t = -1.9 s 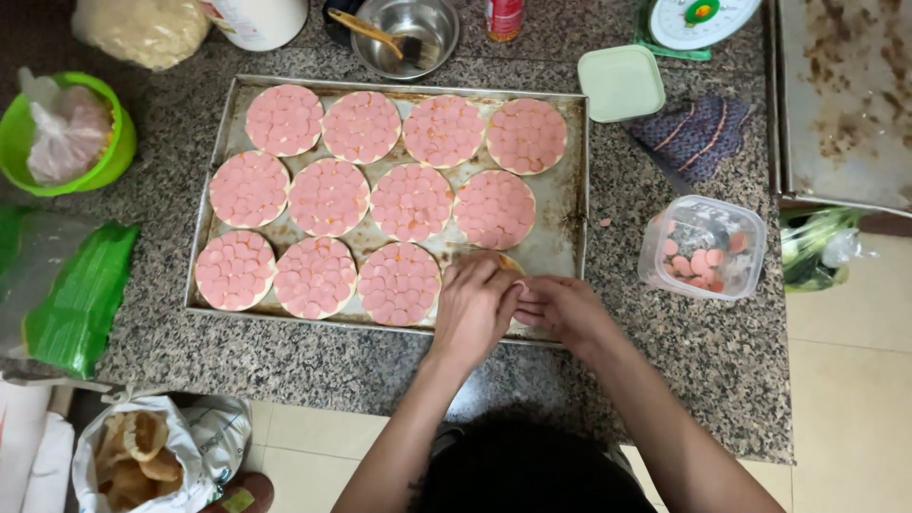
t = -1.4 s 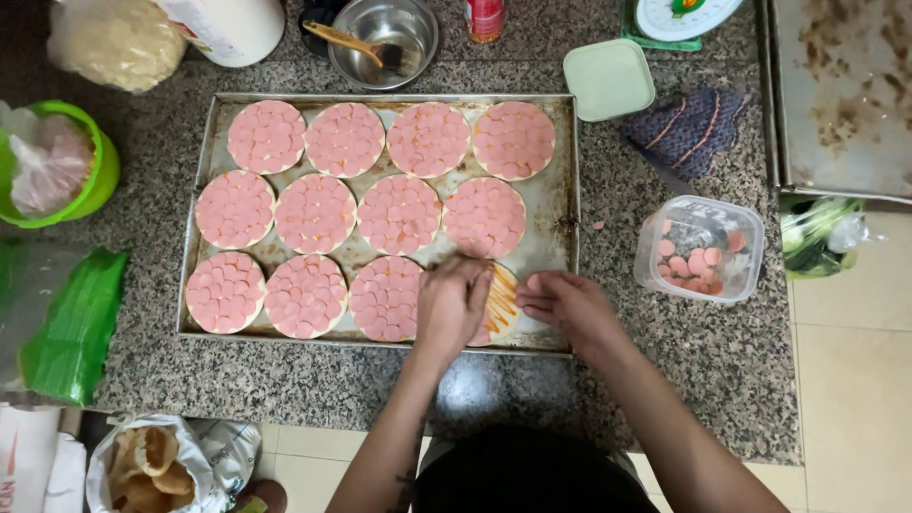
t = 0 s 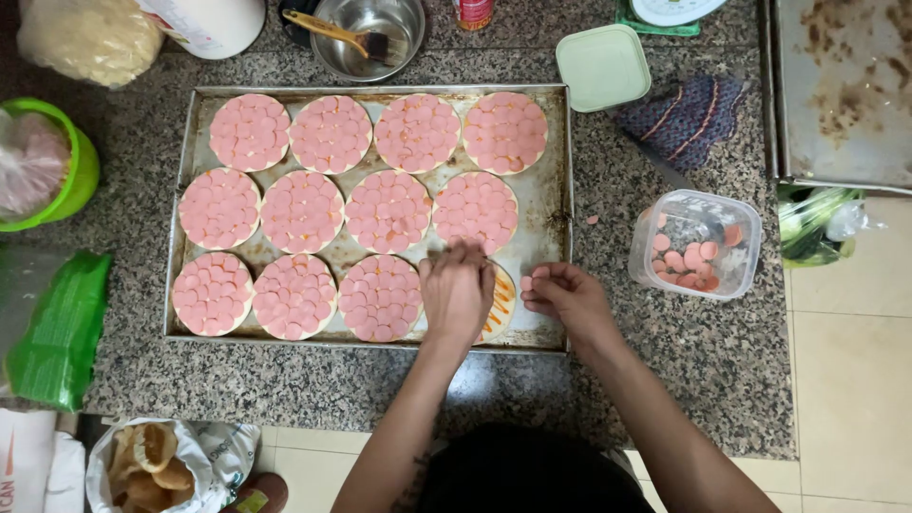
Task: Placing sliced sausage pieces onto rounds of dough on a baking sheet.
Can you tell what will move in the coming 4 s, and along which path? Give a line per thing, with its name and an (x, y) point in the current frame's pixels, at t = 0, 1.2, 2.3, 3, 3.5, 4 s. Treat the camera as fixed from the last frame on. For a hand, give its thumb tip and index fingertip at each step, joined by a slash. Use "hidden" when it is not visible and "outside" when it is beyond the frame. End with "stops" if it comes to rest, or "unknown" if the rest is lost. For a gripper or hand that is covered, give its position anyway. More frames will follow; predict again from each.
left hand: (492, 269)/(484, 270) (481, 269)/(477, 272) (507, 290)/(501, 288) (499, 285)/(492, 281) (503, 276)/(494, 278) (520, 286)/(509, 287)
right hand: (533, 282)/(535, 274) (540, 272)/(536, 271) (512, 288)/(515, 278) (545, 277)/(546, 260) (548, 267)/(548, 261) (527, 284)/(529, 267)

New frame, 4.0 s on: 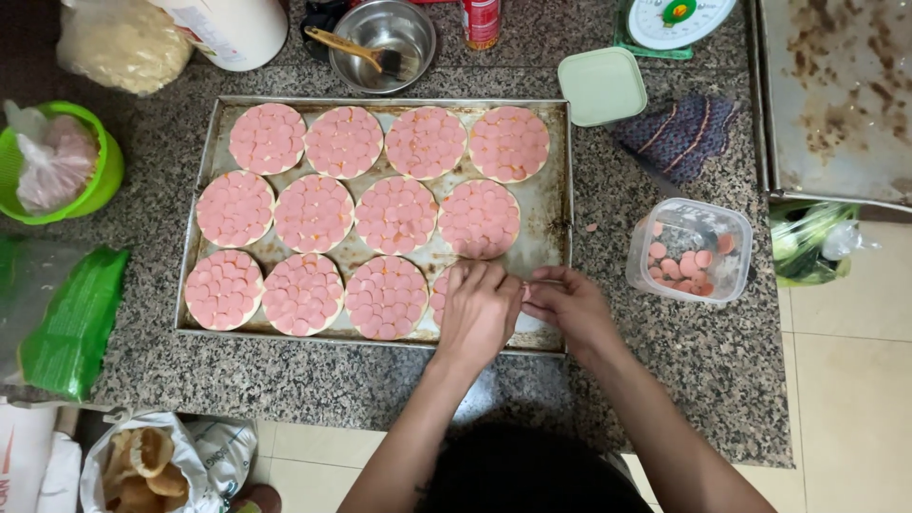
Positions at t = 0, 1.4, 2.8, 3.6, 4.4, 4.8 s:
handful of pink sausage slices: (527, 291) (546, 302) (527, 303) (522, 303) (515, 301) hidden
left hand: (524, 289)/(513, 289) (505, 316)/(497, 325) (485, 323)/(479, 332) (493, 318)/(480, 319) (483, 331)/(480, 336) (553, 326)/(538, 328)
right hand: (531, 290)/(534, 275) (545, 301)/(543, 281) (530, 301)/(525, 283) (528, 304)/(527, 296) (519, 299)/(513, 300) (568, 303)/(561, 295)

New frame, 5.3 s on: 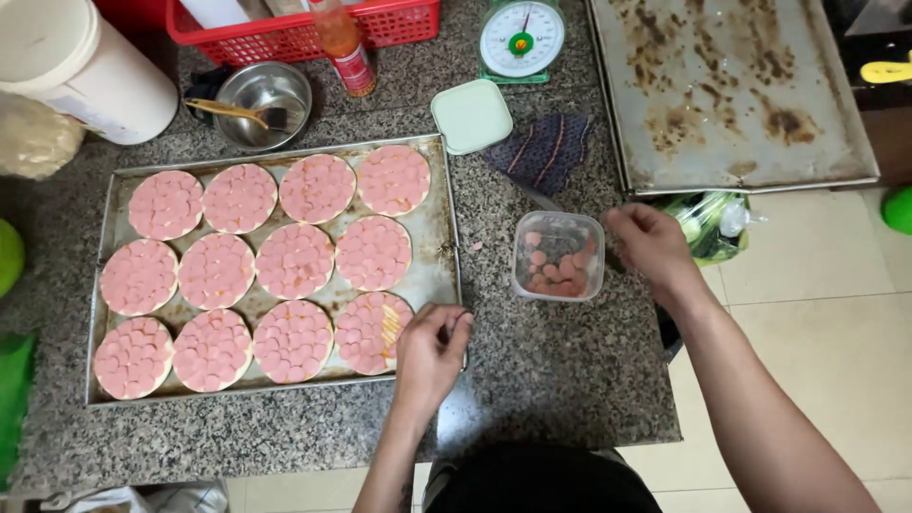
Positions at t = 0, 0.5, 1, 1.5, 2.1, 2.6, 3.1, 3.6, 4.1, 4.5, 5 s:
handful of pink sausage slices: hidden hidden hidden hidden (552, 246) (593, 250) (612, 251) (605, 244) (529, 296) (460, 332) (388, 353)
left hand: (468, 322)/(467, 321) (536, 274)/(541, 268) (566, 288)/(556, 286) (562, 279)/(554, 284) (560, 256)/(556, 255) (606, 232)/(603, 217) (537, 257)/(536, 264) (566, 227)/(549, 236) (516, 291)/(517, 282) (422, 331)/(422, 317) (307, 390)/(306, 389)
right hand: (610, 213)/(608, 219) (592, 242)/(602, 245) (598, 233)/(601, 237) (604, 233)/(603, 239) (617, 232)/(604, 242) (610, 213)/(570, 242) (646, 207)/(594, 213) (663, 199)/(594, 204) (538, 244)/(507, 258) (439, 318)/(432, 310) (384, 352)/(382, 343)

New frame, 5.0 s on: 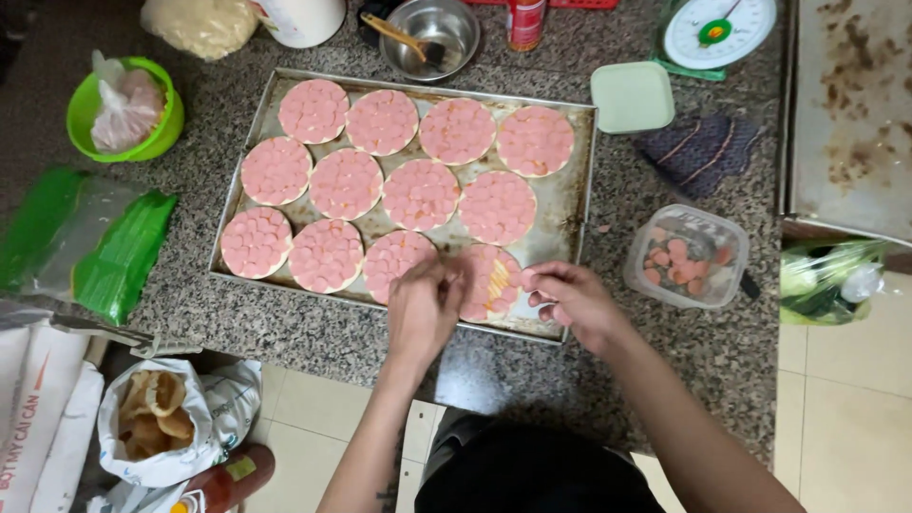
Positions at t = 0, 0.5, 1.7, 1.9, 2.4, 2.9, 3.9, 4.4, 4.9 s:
handful of pink sausage slices: (532, 282) (530, 295) (527, 304) (531, 304) (522, 285) (516, 288) (551, 288) (544, 291) (549, 304)
left hand: (460, 286)/(456, 285) (496, 324)/(491, 326) (497, 306)/(488, 289) (500, 303)/(492, 281) (465, 290)/(463, 291) (482, 279)/(483, 273) (506, 262)/(498, 267) (512, 261)/(501, 264) (497, 267)/(495, 269)
right hand: (531, 279)/(525, 271) (531, 289)/(528, 289) (530, 300)/(527, 300) (534, 300)/(531, 300) (528, 286)/(526, 281) (520, 286)/(516, 279) (552, 277)/(548, 267) (546, 271)/(539, 263) (548, 279)/(542, 264)

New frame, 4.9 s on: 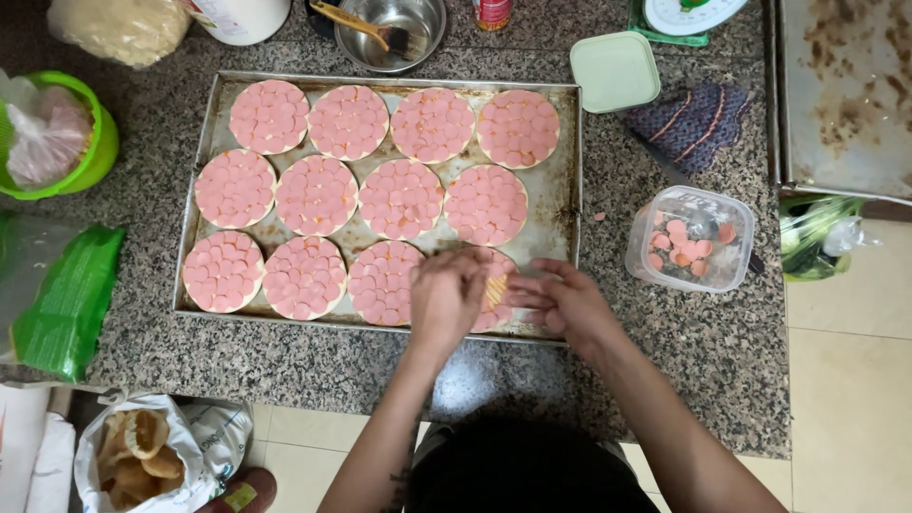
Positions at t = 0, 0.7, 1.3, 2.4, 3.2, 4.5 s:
handful of pink sausage slices: (546, 305) (548, 302) (511, 293) (552, 298) (516, 284) (513, 287)
left hand: (488, 276)/(485, 278) (495, 282)/(486, 272) (505, 291)/(503, 284) (498, 290)/(487, 279) (511, 280)/(516, 269) (508, 284)/(507, 281)
right hand: (542, 280)/(533, 262) (549, 279)/(542, 269) (512, 283)/(508, 284) (595, 235)/(547, 243) (522, 280)/(514, 277) (522, 280)/(515, 279)

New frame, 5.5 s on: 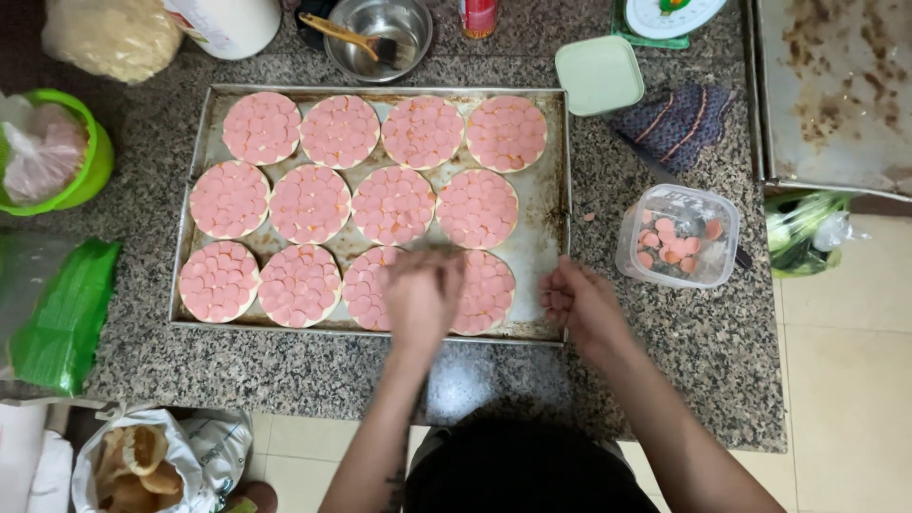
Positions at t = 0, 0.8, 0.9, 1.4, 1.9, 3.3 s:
clear plastic container: (678, 237) (678, 237) (678, 237) (684, 232) (685, 228) (663, 197)
left hand: (462, 260)/(454, 271) (470, 264)/(467, 268) (501, 269)/(501, 271) (601, 207)/(595, 205) (603, 189)/(598, 187) (418, 132)/(414, 129)
right hand: (562, 261)/(551, 282) (779, 207)/(780, 196) (738, 235)/(767, 218) (740, 246)/(733, 234) (736, 236)/(725, 231) (727, 200)/(766, 171)

